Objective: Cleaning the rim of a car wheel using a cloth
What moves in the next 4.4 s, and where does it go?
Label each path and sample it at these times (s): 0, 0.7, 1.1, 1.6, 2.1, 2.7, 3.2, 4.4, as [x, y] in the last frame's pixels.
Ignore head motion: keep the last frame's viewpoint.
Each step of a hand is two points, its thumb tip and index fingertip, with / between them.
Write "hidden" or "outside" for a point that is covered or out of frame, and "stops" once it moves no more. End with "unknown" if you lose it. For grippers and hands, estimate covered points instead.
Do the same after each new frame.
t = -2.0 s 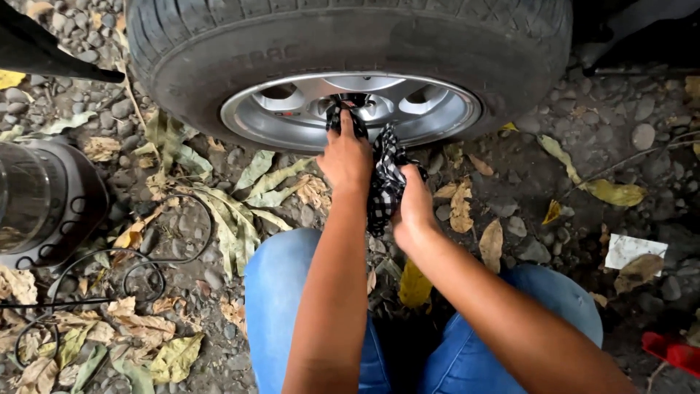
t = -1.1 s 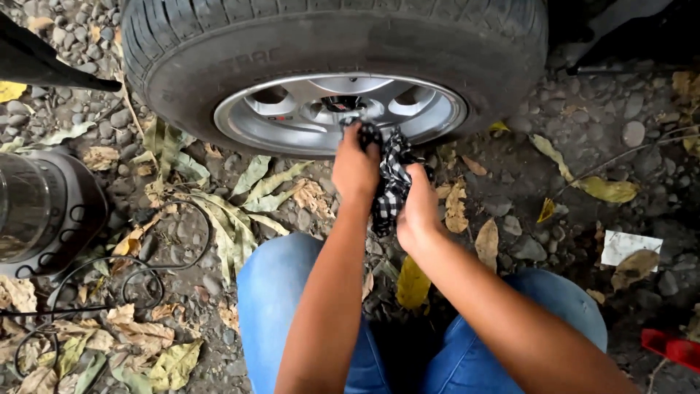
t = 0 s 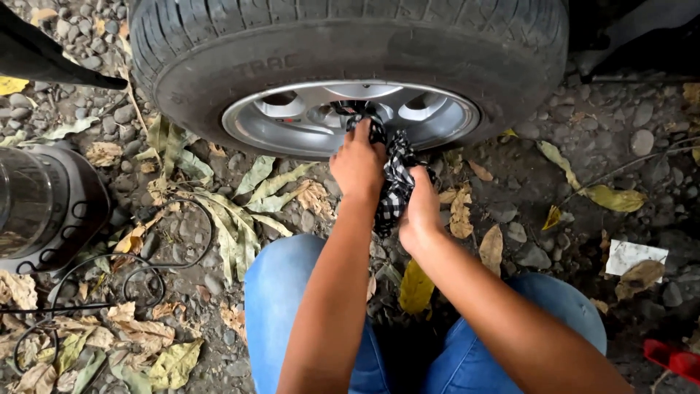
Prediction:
black and white checkered cloth: [394, 177] [386, 176] [376, 160] [381, 167] [386, 174] [334, 150] [315, 161] [313, 163]
left hand: [374, 146]/[368, 123] [362, 144]/[348, 119] [340, 137]/[331, 113] [352, 141]/[334, 115] [365, 151]/[357, 135] [295, 136]/[302, 140] [274, 162]/[282, 171] [285, 154]/[289, 162]
right hand: [406, 163]/[397, 170] [397, 164]/[392, 172] [389, 159]/[385, 167] [389, 159]/[382, 169] [394, 154]/[386, 162] [352, 155]/[359, 155] [339, 142]/[355, 131] [320, 130]/[326, 108]

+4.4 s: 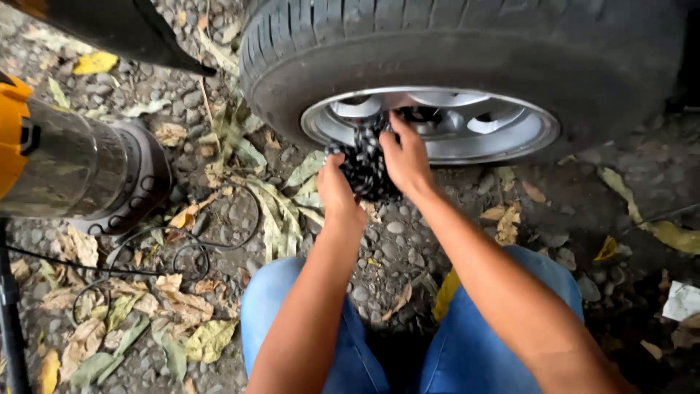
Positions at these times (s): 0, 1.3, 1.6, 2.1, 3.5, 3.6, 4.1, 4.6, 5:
black and white checkered cloth: [369, 162] [392, 167] [419, 156] [399, 147] [451, 163] [449, 166] [471, 149] [459, 163] [485, 154]
left hand: [344, 151]/[343, 159] [372, 137]/[349, 105] [396, 110]/[377, 78] [356, 116]/[337, 110] [412, 102]/[405, 61] [411, 110]/[396, 72] [438, 137]/[444, 135] [455, 143]/[455, 150] [478, 129]/[492, 140]
right hand: [381, 130]/[387, 109] [402, 171]/[394, 149] [439, 154]/[436, 126] [423, 170]/[420, 140] [469, 167]/[479, 139] [468, 163]/[477, 136] [536, 117]/[528, 111] [470, 141]/[490, 121] [497, 132]/[523, 112]

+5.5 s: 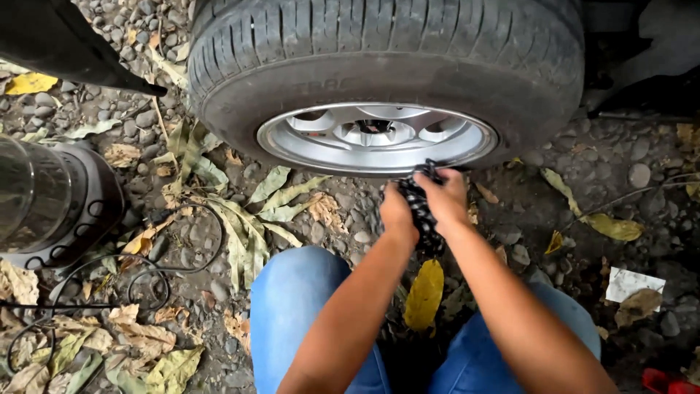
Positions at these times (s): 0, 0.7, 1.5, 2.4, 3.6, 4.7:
black and white checkered cloth: [420, 206] [411, 205] [398, 189] [428, 193] [391, 158] [388, 166]
left hand: [397, 179]/[404, 191] [395, 154]/[392, 158] [386, 164]/[376, 155] [419, 154]/[377, 160] [360, 141]/[345, 134] [354, 163]/[350, 157]
right hand: [411, 174]/[435, 172] [428, 162]/[403, 180] [402, 169]/[385, 183] [443, 162]/[417, 176] [408, 124]/[395, 128] [370, 170]/[396, 168]

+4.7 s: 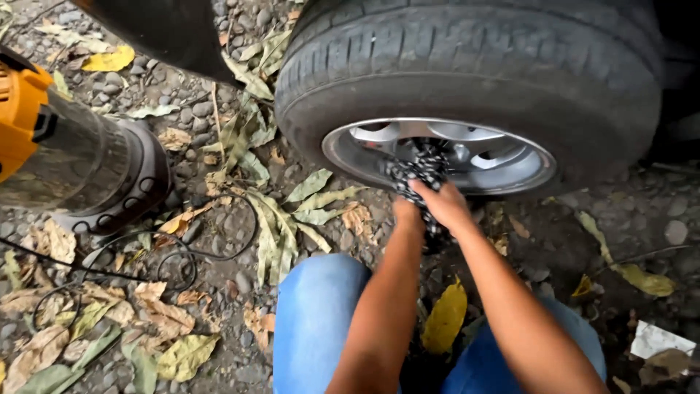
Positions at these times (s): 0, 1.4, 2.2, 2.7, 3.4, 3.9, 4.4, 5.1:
black and white checkered cloth: [422, 175] [515, 182] [565, 232] [509, 170] [413, 162] [526, 195] [517, 239] [537, 216]
left hand: [388, 168]/[384, 162] [500, 157]/[491, 143] [613, 178]/[580, 156] [497, 173]/[482, 118] [390, 146]/[364, 129] [533, 172]/[525, 152] [511, 166]/[501, 175] [527, 255]/[520, 189]
right hand: [407, 176]/[430, 179] [540, 162]/[515, 174] [611, 197]/[558, 194] [511, 164]/[485, 165] [409, 147]/[401, 150] [548, 170]/[507, 164] [545, 206]/[509, 207] [557, 216]/[544, 248]

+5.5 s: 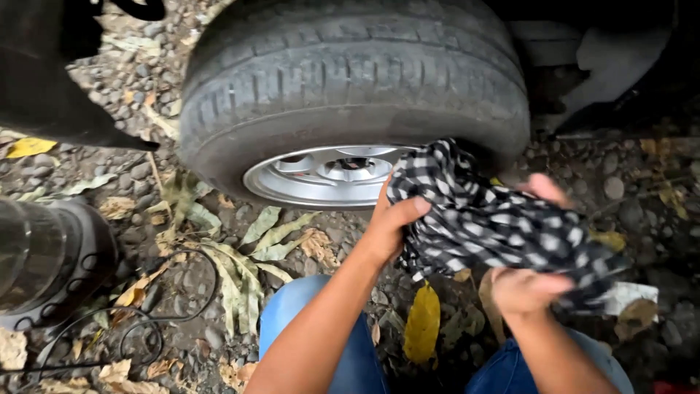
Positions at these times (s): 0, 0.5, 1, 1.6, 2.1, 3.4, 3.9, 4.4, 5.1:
black and white checkered cloth: [481, 222] [442, 214] [392, 196] [374, 186] [371, 188] [446, 205] [453, 206] [452, 206] [457, 210]
left hand: [424, 208]/[423, 167] [393, 182]/[425, 171] [342, 159]/[377, 167] [333, 150]/[366, 160] [331, 150]/[364, 160] [411, 178]/[420, 187] [424, 185]/[421, 187] [426, 181]/[418, 185] [414, 188]/[438, 190]
right hand: [565, 283]/[544, 181] [485, 217]/[476, 220] [377, 228]/[436, 191] [370, 199]/[421, 184] [367, 197]/[395, 182] [454, 273]/[462, 282] [464, 286]/[478, 283] [479, 271]/[483, 275] [617, 231]/[574, 204]

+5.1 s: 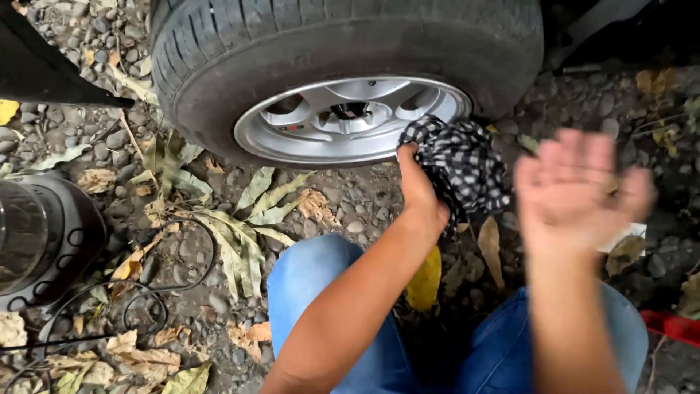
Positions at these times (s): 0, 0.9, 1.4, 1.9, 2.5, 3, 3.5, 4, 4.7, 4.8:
black and white checkered cloth: [458, 164] [480, 151] [477, 158] [521, 153] [467, 170] [482, 169] [486, 156] [509, 152] [501, 141] [504, 149]
left hand: [414, 142]/[437, 144] [448, 127]/[436, 137] [436, 130]/[442, 140] [440, 147]/[417, 159] [443, 160]/[460, 158] [457, 144]/[443, 166] [491, 134]/[456, 132] [498, 120]/[455, 134] [482, 116]/[446, 141] [483, 117]/[445, 146]
right hand: [637, 169]/[596, 143] [513, 242]/[524, 255] [501, 211]/[503, 208] [570, 193]/[464, 164] [635, 166]/[580, 135] [472, 286]/[474, 291] [474, 227]/[485, 227] [476, 227]/[487, 232] [442, 271]/[451, 264] [457, 258]/[471, 256]

